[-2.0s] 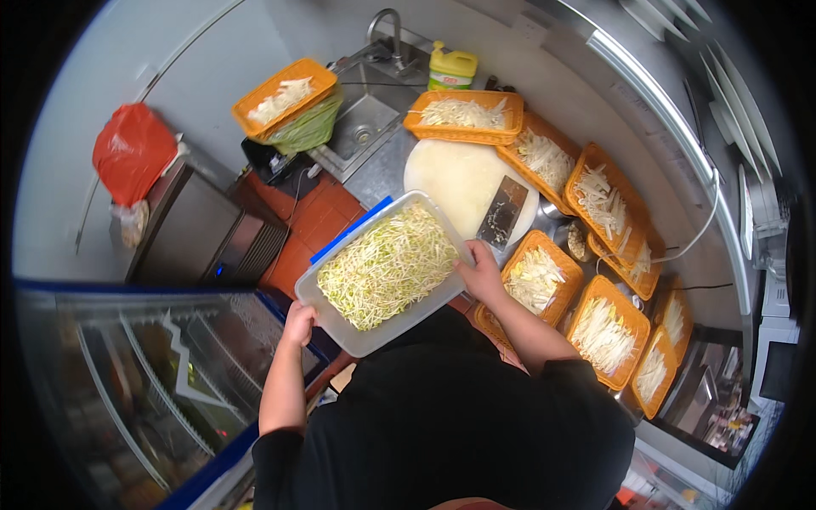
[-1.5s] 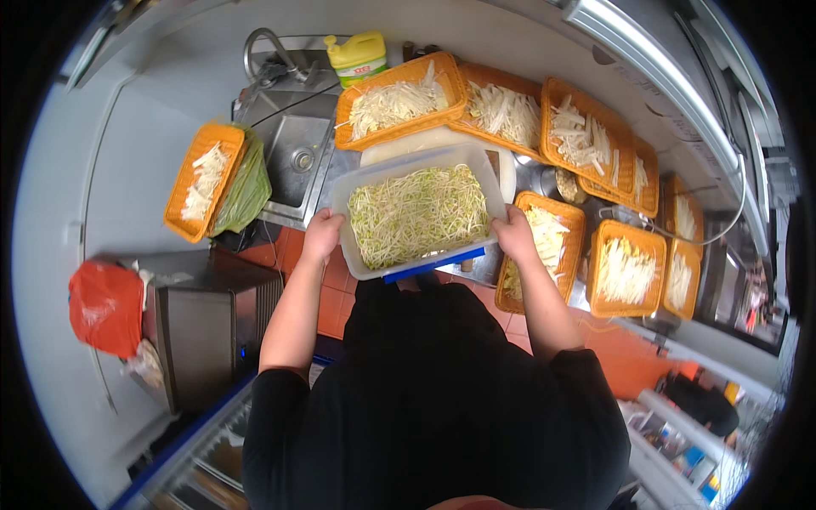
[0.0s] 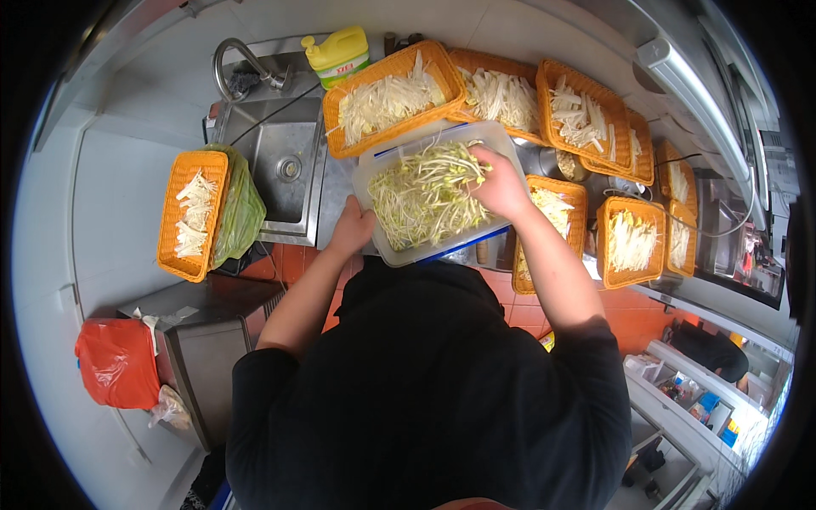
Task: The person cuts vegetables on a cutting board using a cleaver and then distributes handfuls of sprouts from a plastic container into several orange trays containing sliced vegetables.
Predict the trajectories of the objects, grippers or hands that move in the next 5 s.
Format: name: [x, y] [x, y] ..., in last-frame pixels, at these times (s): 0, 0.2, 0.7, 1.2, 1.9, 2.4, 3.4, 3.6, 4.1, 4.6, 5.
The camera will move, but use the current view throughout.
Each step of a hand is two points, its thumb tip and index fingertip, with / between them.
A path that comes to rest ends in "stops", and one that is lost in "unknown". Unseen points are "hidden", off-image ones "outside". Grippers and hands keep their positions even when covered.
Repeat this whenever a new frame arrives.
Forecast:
clear plastic container with blue clips: [437, 194] [438, 193] [442, 192] [437, 192] [430, 191] [426, 191] stops
handful of bean sprouts: [451, 172] [457, 175] [455, 174] [497, 168] [559, 239] [547, 222] stops
left hand: [369, 210]/[361, 208] [369, 209]/[362, 206] [368, 209]/[361, 205] [369, 209]/[362, 205] [352, 210]/[354, 199] [349, 209]/[351, 197] stops
right hand: [470, 185]/[461, 164] [484, 184]/[469, 163] [457, 192]/[448, 177] [508, 181]/[503, 154] [570, 254]/[577, 241] [553, 241]/[569, 222] [545, 241]/[547, 224] [544, 253]/[547, 238] [535, 219]/[545, 204] [534, 220]/[543, 207] [540, 227]/[548, 209]

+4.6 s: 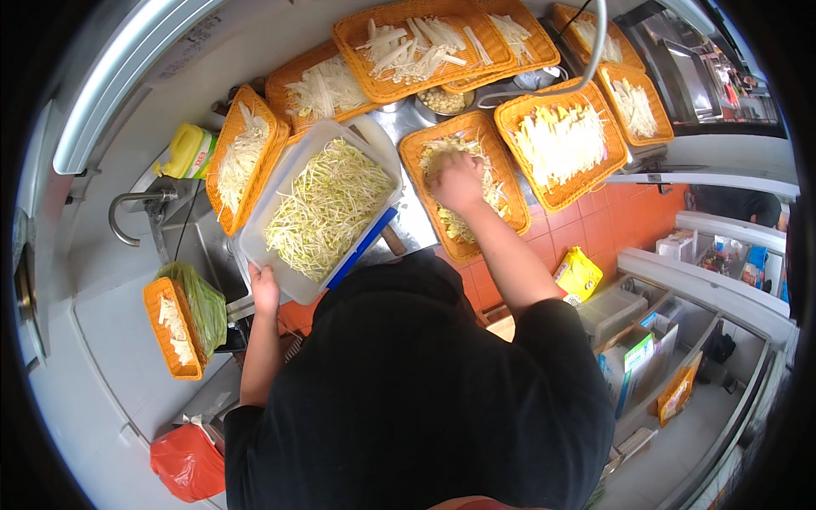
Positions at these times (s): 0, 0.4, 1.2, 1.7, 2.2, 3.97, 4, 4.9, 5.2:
orange tray of sliced vegetables: [561, 144] [561, 144] [561, 144] [561, 144] [568, 146] [471, 182] stops
handful of bean sprouts: hidden hidden hidden hidden hidden hidden hidden [318, 197] [301, 190]
right hand: [436, 178]/[441, 159] [454, 179]/[453, 156] [462, 194]/[455, 168] [488, 215]/[492, 202] [558, 202]/[551, 198] [532, 214]/[541, 213] [534, 213]/[544, 211] [331, 209]/[314, 201] [316, 206]/[299, 191]

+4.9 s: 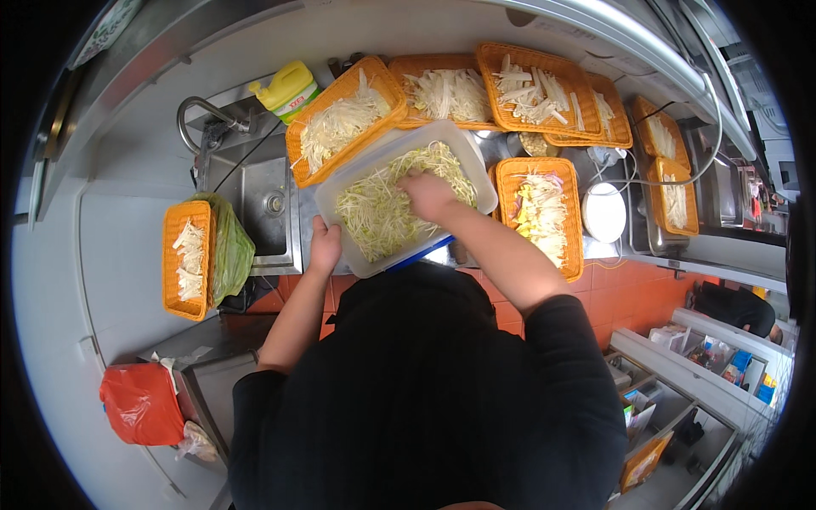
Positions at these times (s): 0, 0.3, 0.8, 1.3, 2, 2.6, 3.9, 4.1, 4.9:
clear plastic container with blue clips: [404, 199] [404, 199] [400, 206] [404, 204] [398, 198] [393, 198] [377, 205] stops
handful of bean sprouts: [403, 186] [402, 171] [413, 140] [460, 121] [539, 217] [536, 211] [548, 212] stops
left hand: [335, 225]/[334, 219] [336, 223]/[334, 218] [335, 224]/[335, 217] [334, 223]/[334, 214] [327, 226]/[327, 214] [323, 225]/[323, 211] [306, 231]/[309, 221] stops
right hand: [417, 200]/[402, 187] [419, 190]/[409, 170] [426, 162]/[421, 132] [478, 145]/[473, 123] [540, 235]/[550, 212] [537, 217]/[547, 198] [541, 240]/[543, 233] [498, 219]/[495, 213] [490, 181]/[491, 180]

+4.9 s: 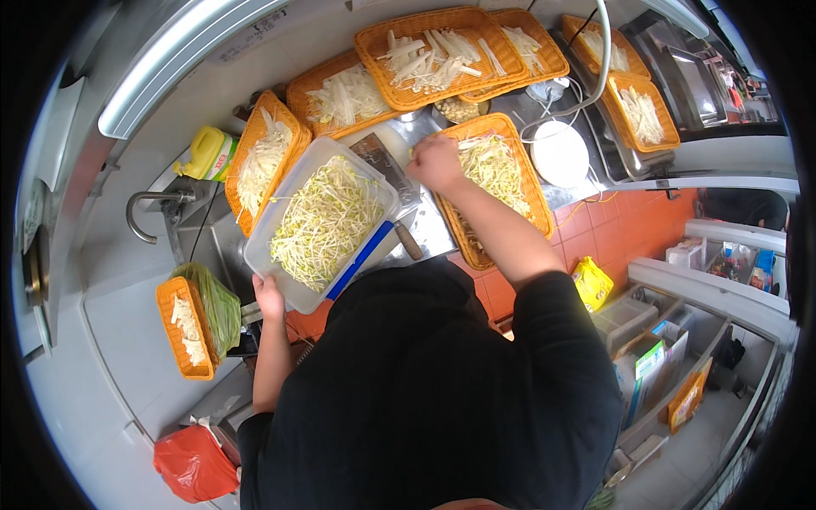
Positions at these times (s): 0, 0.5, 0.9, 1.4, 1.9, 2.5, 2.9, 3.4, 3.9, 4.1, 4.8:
orange tray of sliced vegetables: [641, 112] [641, 112] [641, 112] [641, 112] [643, 120] [569, 281] [501, 244] [492, 189] stops
left hand: [270, 275]/[270, 266] [270, 273]/[270, 263] [270, 272]/[269, 262] [270, 274]/[268, 262] [266, 275]/[265, 264] [269, 270]/[268, 260] [269, 268]/[270, 259] [272, 271]/[271, 263] [278, 267]/[279, 265] [289, 275]/[288, 268] [298, 281]/[292, 270]
right hand: [420, 165]/[422, 164] [487, 165]/[501, 138] [477, 180]/[497, 159] [573, 182]/[571, 182] [641, 152]/[633, 144] [598, 340]/[591, 331] [565, 287]/[562, 289] [545, 231]/[552, 230] [444, 216]/[445, 198] [357, 220]/[351, 188] [330, 221]/[318, 205]

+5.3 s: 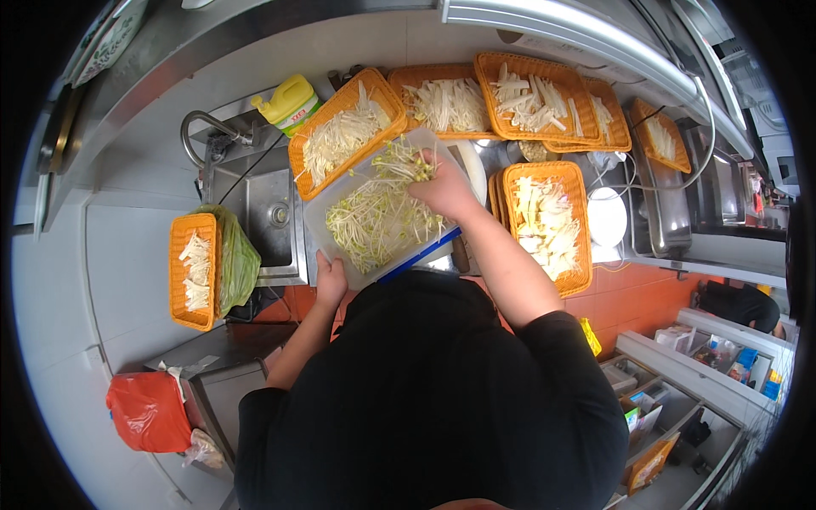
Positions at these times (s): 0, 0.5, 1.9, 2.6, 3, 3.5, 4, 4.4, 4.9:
orange tray of sliced vegetables: [660, 138] [660, 138] [660, 138] [660, 138] [660, 138] [670, 155] [697, 194] [650, 278] [549, 308]
handful of bean sprouts: [404, 166] [540, 188] [548, 226] stops
left hand: [337, 257]/[333, 244] [331, 258]/[330, 246] [324, 259]/[320, 245] [325, 258]/[322, 244] [311, 256]/[309, 252] [275, 311]/[277, 314] [285, 280]/[287, 284] [280, 259]/[278, 257] [280, 264]/[280, 263]
right hand: [410, 190]/[407, 168] [555, 223]/[556, 198] [566, 251]/[569, 235] [589, 265]/[588, 260] [647, 209]/[644, 207] [648, 152]/[640, 147] [661, 238]/[660, 230] [619, 342]/[617, 333] [588, 363]/[580, 349]

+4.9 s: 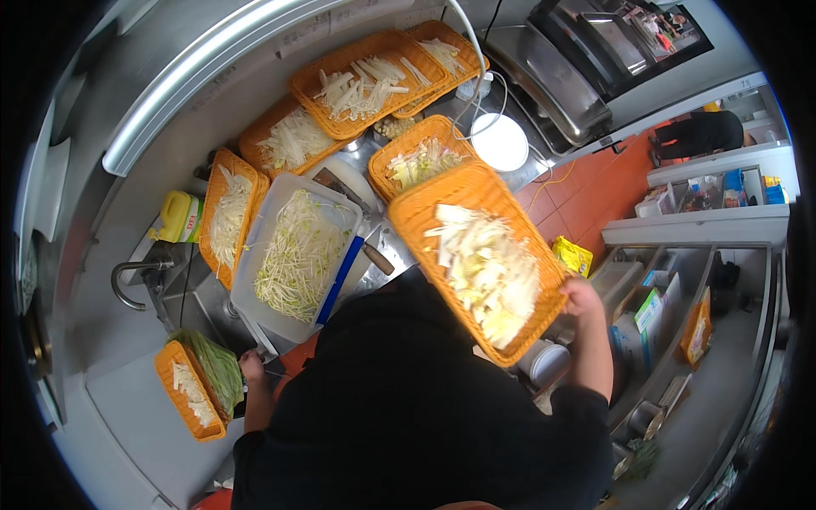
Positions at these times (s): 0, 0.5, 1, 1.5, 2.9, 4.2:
orange tray of sliced vegetables: [482, 261] [449, 180] stops
handful of bean sprouts: hidden hidden hidden [296, 244] [288, 240] [435, 176]
left hand: [254, 348]/[254, 348] [267, 383]/[270, 382] [282, 381]/[282, 381] [288, 339]/[278, 328] [322, 384]/[320, 381] [312, 347]/[311, 341]
right hand: [562, 287]/[548, 277] [525, 212]/[520, 212] [535, 198]/[529, 185] [299, 261]/[291, 231] [287, 245]/[278, 228] [449, 179]/[441, 166]

